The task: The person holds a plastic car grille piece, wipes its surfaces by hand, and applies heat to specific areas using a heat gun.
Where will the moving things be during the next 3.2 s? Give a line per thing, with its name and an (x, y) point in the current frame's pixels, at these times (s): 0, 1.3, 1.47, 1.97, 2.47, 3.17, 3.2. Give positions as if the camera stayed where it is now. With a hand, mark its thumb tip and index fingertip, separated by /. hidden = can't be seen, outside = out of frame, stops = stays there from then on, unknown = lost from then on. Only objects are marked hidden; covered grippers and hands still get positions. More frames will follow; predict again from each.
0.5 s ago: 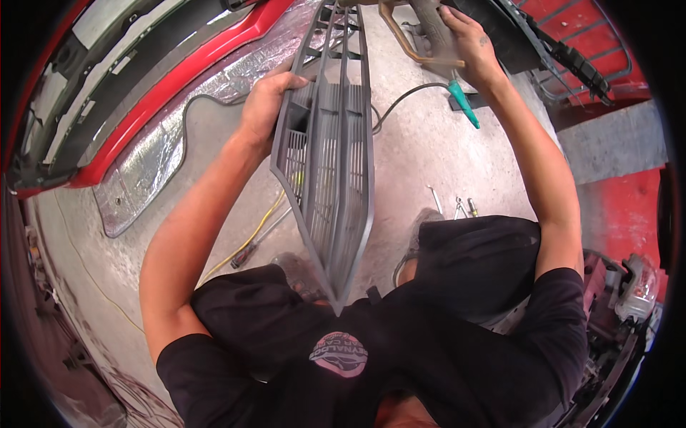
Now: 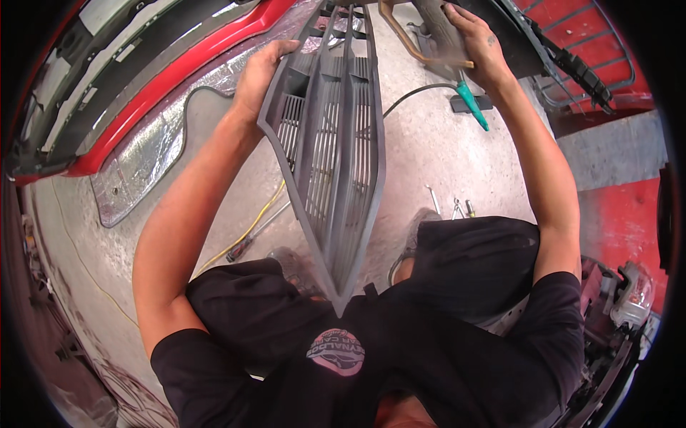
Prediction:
gray plastic car grille: (330, 123) (318, 134) (315, 136) (313, 138) (309, 139) (314, 130) (314, 130)
dusty yellow heat gun: (432, 24) (394, 22) (389, 17) (386, 20) (381, 23) (407, 19) (412, 18)
left hand: (288, 43)/(311, 55) (297, 112)/(311, 90) (297, 113)/(310, 94) (297, 118)/(308, 100) (294, 118)/(305, 103) (308, 126)/(304, 111) (309, 125)/(303, 110)
right hand: (452, 2)/(431, 5) (420, 26)/(404, 32) (411, 22)/(397, 28) (405, 24)/(392, 31) (400, 26)/(388, 34) (431, 25)/(416, 30) (437, 24)/(422, 27)

